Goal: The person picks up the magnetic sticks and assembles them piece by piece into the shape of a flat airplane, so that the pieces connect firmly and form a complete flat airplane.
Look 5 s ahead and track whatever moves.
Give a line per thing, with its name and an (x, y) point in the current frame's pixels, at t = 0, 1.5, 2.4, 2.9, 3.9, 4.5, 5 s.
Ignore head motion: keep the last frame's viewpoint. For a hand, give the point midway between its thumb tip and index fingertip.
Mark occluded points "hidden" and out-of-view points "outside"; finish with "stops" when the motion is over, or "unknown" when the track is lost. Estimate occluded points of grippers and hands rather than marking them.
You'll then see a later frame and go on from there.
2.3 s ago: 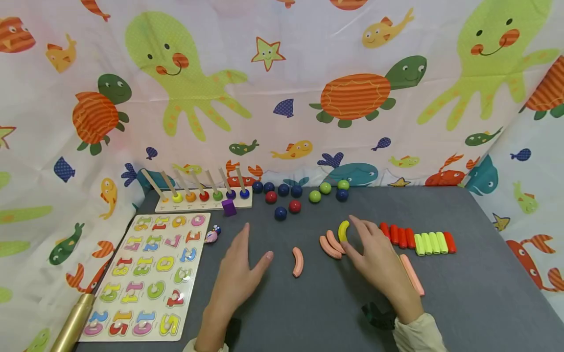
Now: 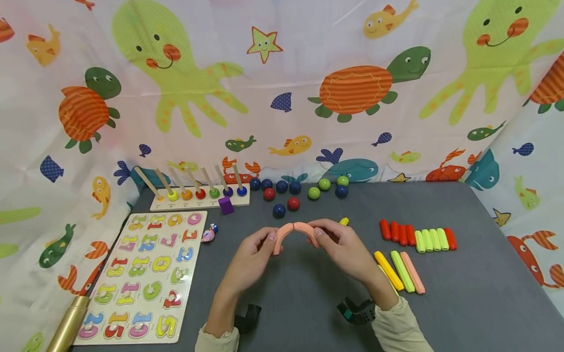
pink curved magnetic stick: (281, 236) (285, 239) (278, 275) (278, 282) (273, 289) (260, 286) (260, 286)
pink curved magnetic stick: (306, 229) (306, 228) (295, 249) (291, 255) (281, 256) (264, 253) (264, 251)
left hand: (283, 235) (287, 237) (289, 260) (289, 263) (283, 262) (270, 258) (268, 258)
right hand: (310, 230) (308, 229) (299, 250) (294, 256) (306, 211) (293, 202) (369, 216)

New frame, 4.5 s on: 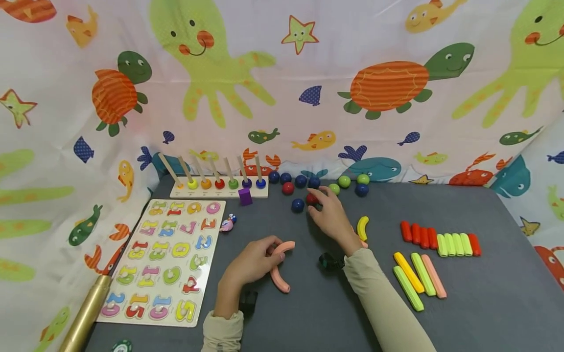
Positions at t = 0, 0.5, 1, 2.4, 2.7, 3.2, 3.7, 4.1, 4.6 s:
pink curved magnetic stick: (279, 280) (278, 280) (279, 280) (268, 279) (267, 274) (265, 272) (266, 270) (263, 270) (249, 277)
pink curved magnetic stick: (283, 247) (283, 246) (285, 247) (281, 245) (276, 242) (270, 238) (267, 237) (264, 236) (250, 246)
short red magnetic stick: (406, 231) hidden hidden (292, 243) stops
short red magnetic stick: (416, 234) hidden hidden (414, 225) (407, 225) (300, 265) (287, 274) (284, 274) (273, 282)
left hand: (289, 253) (287, 252) (289, 251) (286, 248) (280, 244) (275, 243) (272, 242) (268, 241) (256, 241)
right hand: (313, 198) (391, 217) unknown

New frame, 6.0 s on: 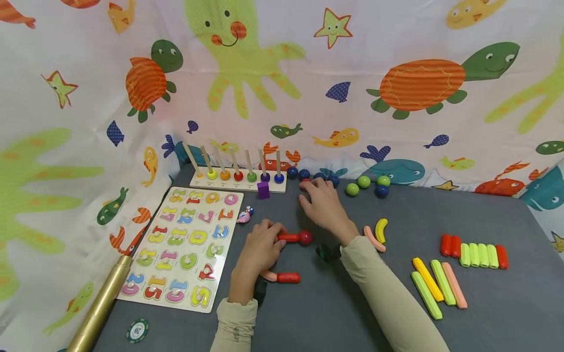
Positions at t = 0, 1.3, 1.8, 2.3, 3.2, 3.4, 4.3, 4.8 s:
short red magnetic stick: (446, 245) (446, 245) (446, 245) (446, 245) hidden hidden (375, 212) (317, 220)
red magnetic ball: (305, 183) (314, 268) (310, 272) (307, 280) stops
left hand: (289, 237) (294, 260) (299, 276) (298, 278) (294, 237) (291, 237) (296, 238) (299, 242)
right hand: (302, 194) (308, 268) (308, 269) (322, 237) (436, 242) (438, 241) (371, 216) (316, 223)

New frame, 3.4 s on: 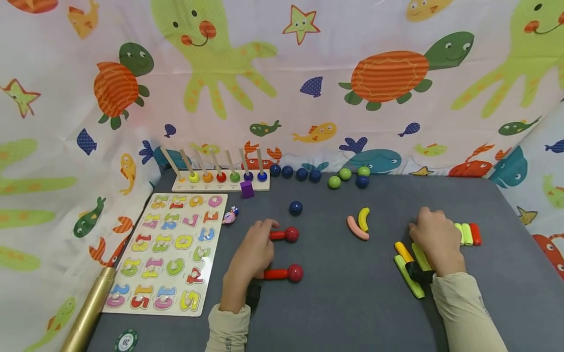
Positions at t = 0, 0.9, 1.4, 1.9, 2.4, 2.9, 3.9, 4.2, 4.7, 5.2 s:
short red magnetic stick: hidden (356, 202) (301, 215) (293, 218) (293, 218) (292, 219) (293, 221) (293, 219) (294, 220) (290, 223)
left hand: (277, 233) (282, 234) (285, 238) (286, 237) (293, 236) (295, 237) (298, 238) (293, 234) (294, 210) (299, 206)
right hand: (416, 225) (353, 207) (301, 217) (293, 219) (295, 216) (293, 214) (299, 215) (309, 208) (346, 212) (338, 219)

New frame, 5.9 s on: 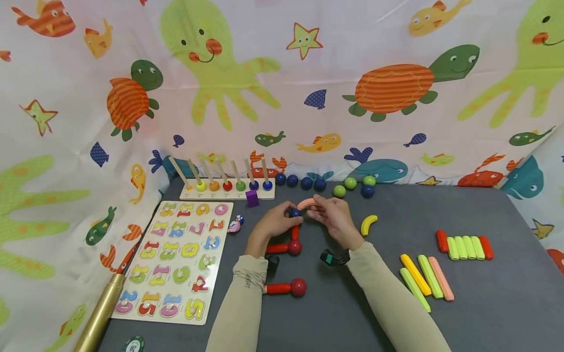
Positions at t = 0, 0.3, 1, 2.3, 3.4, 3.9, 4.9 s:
dark blue magnetic ball: (280, 179) (280, 179) (282, 179) (324, 212) stops
long light green magnetic stick: (415, 289) (415, 289) hidden hidden (406, 281) (338, 239) (328, 232)
left hand: (302, 214) (300, 215) (300, 210) (309, 206) stops
right hand: (315, 199) (317, 190) (283, 180) (333, 202) (405, 287) (342, 238) (308, 193)

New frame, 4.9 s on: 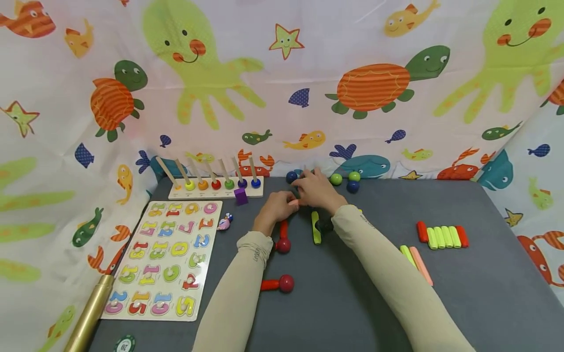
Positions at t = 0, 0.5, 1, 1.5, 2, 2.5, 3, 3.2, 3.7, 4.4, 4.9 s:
pink curved magnetic stick: (247, 276) (247, 276) (247, 276) (247, 276) (247, 276) (247, 276) (247, 276) (247, 276) (247, 276) (257, 294) (257, 296)
short red magnetic stick: (422, 232) (422, 232) (422, 232) (422, 232) (422, 232) (417, 225) (337, 233) (305, 241) (299, 247) stops
dark blue magnetic ball: (300, 185) (316, 185) (327, 248) (320, 248) stops
left hand: (299, 204) (302, 199) (319, 211) (322, 225) (317, 217) (284, 234) (292, 243) (291, 244) (291, 247) (289, 250) (282, 248)
right hand: (296, 190) (315, 189) (330, 246) (325, 251) (391, 236) (421, 235) (339, 236) (310, 245) (306, 247) (314, 247) (313, 248)

